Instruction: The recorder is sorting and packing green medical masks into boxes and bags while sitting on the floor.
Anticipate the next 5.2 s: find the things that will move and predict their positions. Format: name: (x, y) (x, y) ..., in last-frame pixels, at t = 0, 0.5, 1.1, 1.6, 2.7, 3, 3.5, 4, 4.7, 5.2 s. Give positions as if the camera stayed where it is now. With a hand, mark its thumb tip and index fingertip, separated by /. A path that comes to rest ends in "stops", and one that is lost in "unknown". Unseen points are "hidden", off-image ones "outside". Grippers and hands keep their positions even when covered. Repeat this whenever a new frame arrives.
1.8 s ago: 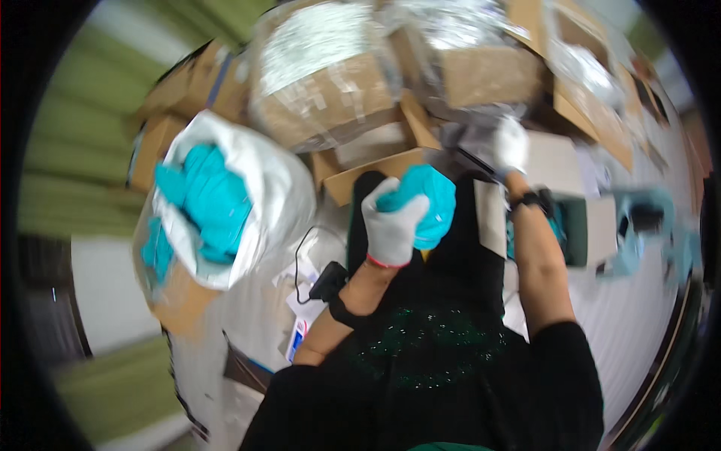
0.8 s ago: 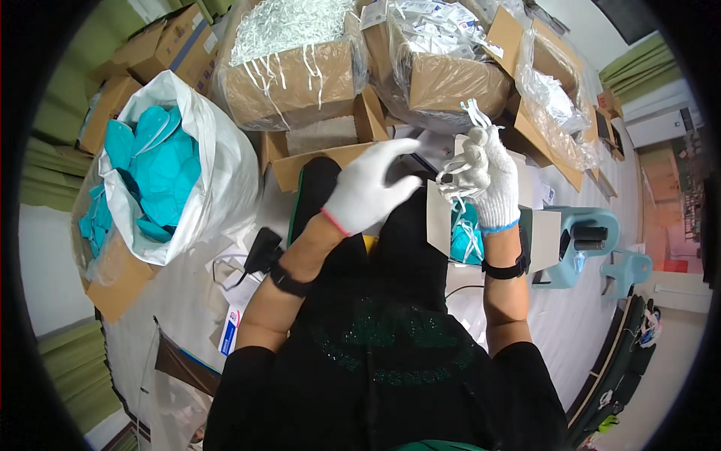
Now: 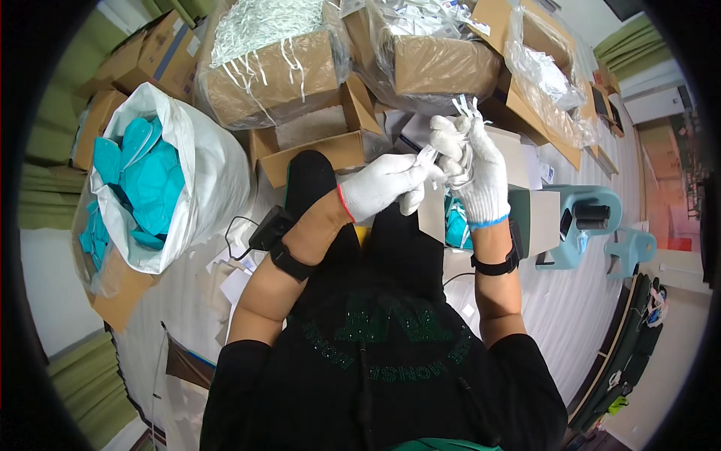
bundle of white ear straps: (453, 147) (426, 173) (464, 318) (528, 175) (432, 228) (444, 268) (540, 158) (502, 162) (453, 266) (521, 215)
left hand: (427, 166)/(437, 186) (419, 199)/(420, 205) (415, 332)/(396, 327) (362, 187)/(358, 206) (429, 244)/(422, 248) (423, 273)/(417, 268) (343, 151)/(350, 166) (464, 165)/(470, 203) (424, 265)/(415, 265) (337, 132)/(339, 135)
right hand: (483, 122)/(463, 122) (428, 178)/(425, 166) (483, 312)/(489, 303) (547, 146)/(535, 151) (441, 244)/(444, 234) (454, 272)/(467, 260) (537, 159)/(523, 158) (516, 130)/(510, 140) (463, 269)/(476, 260) (511, 219)/(512, 231)

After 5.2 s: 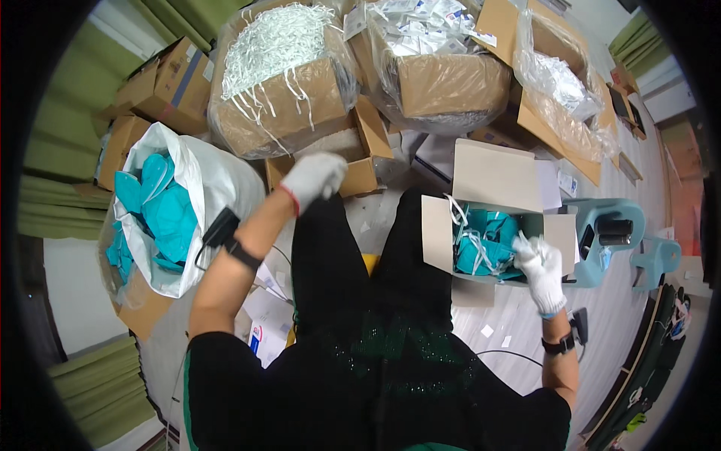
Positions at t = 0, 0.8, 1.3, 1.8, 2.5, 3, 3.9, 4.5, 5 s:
bundle of white ear straps: (527, 246) (395, 192) hidden hidden hidden hidden hidden hidden hidden
stack of teal masks: hidden hidden hidden hidden hidden (480, 233) (472, 205) (480, 200) (443, 153)
left hand: (338, 167)/(342, 169) (388, 200)/(386, 189) (271, 109)/(279, 113) (261, 100)/(270, 105) (351, 203)/(351, 197) (367, 215)/(368, 211) (448, 205)/(447, 200) (456, 186)/(460, 188) (426, 155)/(433, 155)
right hand: (516, 251)/(518, 262) (436, 192)/(394, 196) (429, 229)/(412, 234) (444, 255)/(433, 258) (481, 229)/(489, 229) (476, 223)/(484, 224) (537, 232)/(540, 231) (495, 194)/(496, 188) (463, 191)/(446, 186)

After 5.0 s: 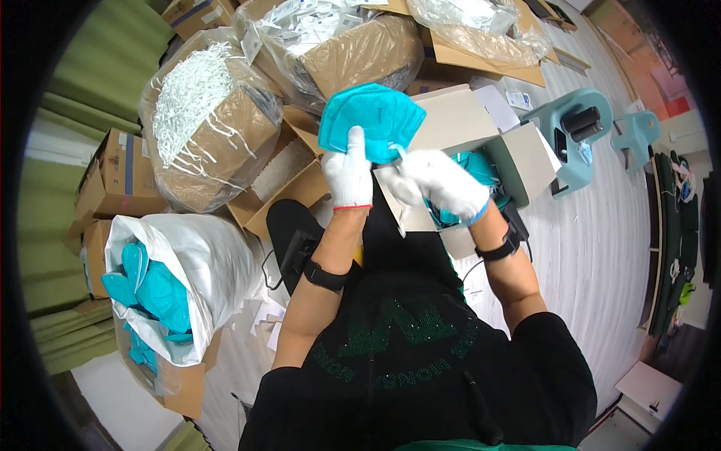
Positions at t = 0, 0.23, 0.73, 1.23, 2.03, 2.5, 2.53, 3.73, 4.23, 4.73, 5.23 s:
stack of teal masks: (371, 120) (364, 129) (356, 195) (357, 152) (321, 158) (309, 212) (306, 218) (263, 190) (270, 213) (132, 282) (155, 297)
bundle of white ear straps: hidden (405, 141) (478, 92) (406, 148) (356, 137) (355, 127) (361, 117) (312, 203) (330, 166) (369, 137) (348, 142)
left hand: (354, 128)/(363, 126) (374, 137)/(366, 121) (364, 198)/(359, 176) (346, 188)/(373, 185) (336, 168)/(331, 157) (325, 212)/(318, 201) (319, 217)/(312, 207) (257, 191)/(252, 184) (283, 207)/(274, 196) (132, 295)/(121, 302) (226, 224)/(221, 213)
right hand: (406, 145)/(389, 149) (417, 122)/(414, 130) (469, 81)/(457, 80) (392, 142)/(383, 146) (349, 131)/(353, 135) (356, 106)/(352, 110) (363, 104)/(359, 108) (295, 190)/(298, 194) (323, 138)/(332, 148) (373, 102)/(363, 105) (348, 95)/(333, 110)

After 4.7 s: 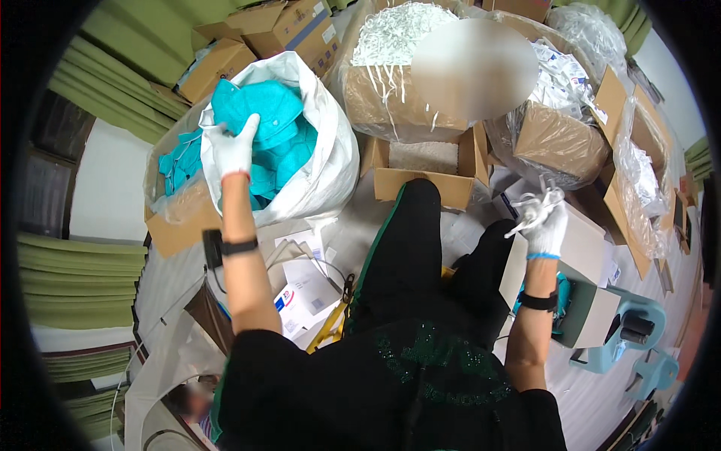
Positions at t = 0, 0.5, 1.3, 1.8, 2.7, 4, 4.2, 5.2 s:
stack of teal masks: (259, 110) (273, 144) stops
bundle of white ear straps: (536, 207) (540, 203) (538, 221) (553, 222) (537, 241) (568, 238) (561, 239) (535, 254)
left hand: (250, 120)/(227, 114) (412, 161)/(416, 150) (503, 200)/(511, 200) (510, 213)/(515, 196) (524, 223)/(530, 211) (492, 213)/(494, 226) (520, 236)/(527, 252) (512, 284)/(506, 286)
right hand: (559, 189)/(552, 184) (566, 175)/(553, 175) (562, 192)/(552, 197) (580, 195)/(570, 199) (553, 212)/(541, 223) (604, 218)/(597, 236) (592, 217)/(589, 234) (530, 252)/(530, 249)

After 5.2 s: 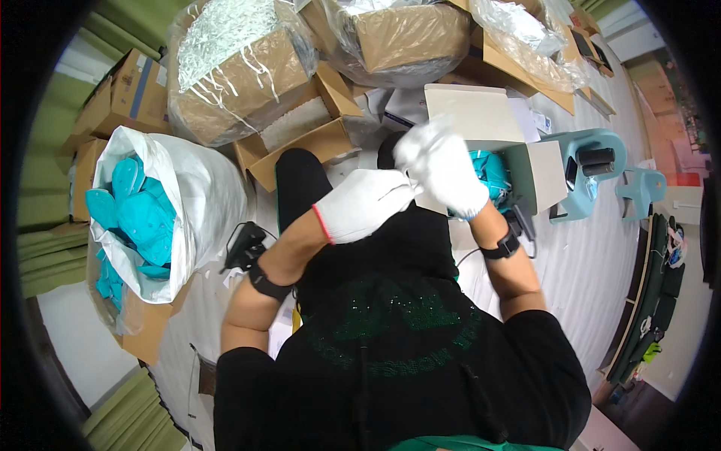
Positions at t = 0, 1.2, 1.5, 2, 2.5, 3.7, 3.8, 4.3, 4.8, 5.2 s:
bundle of white ear straps: (417, 152) (474, 187) (462, 181) (450, 165) (441, 156) (427, 169) (426, 168) (424, 169) (422, 168) (416, 175)
left hand: (410, 197)/(408, 202) (293, 173)/(290, 185) (404, 201)/(402, 229) (385, 161)/(427, 172) (368, 160)/(408, 165) (391, 147)/(400, 149) (391, 146)/(399, 148) (405, 151)/(409, 146) (412, 166)/(397, 170) (397, 162)/(402, 167)
right hand: (410, 154)/(410, 150) (477, 203)/(460, 197) (454, 193)/(449, 196) (472, 142)/(455, 146) (478, 139)/(436, 133) (449, 161)/(429, 147) (444, 163)/(426, 150) (420, 164)/(413, 172) (411, 178)/(418, 174) (410, 162)/(405, 166)

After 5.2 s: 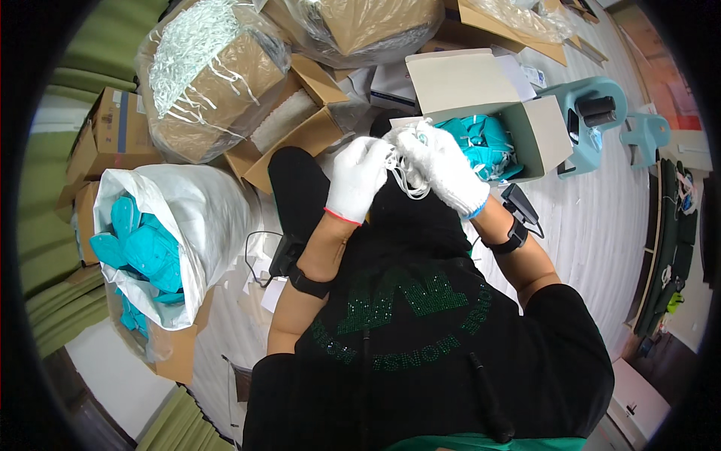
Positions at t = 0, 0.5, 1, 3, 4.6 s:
bundle of white ear straps: (408, 160) (416, 208) (440, 160) hidden hidden
left hand: (386, 149)/(392, 153) (386, 200)/(387, 205) (395, 174)/(381, 195) (287, 147)/(300, 148) (453, 141)/(441, 118)
right hand: (398, 148)/(395, 152) (404, 189)/(407, 203) (457, 115)/(462, 136) (486, 330)/(338, 300) (495, 133)/(495, 131)

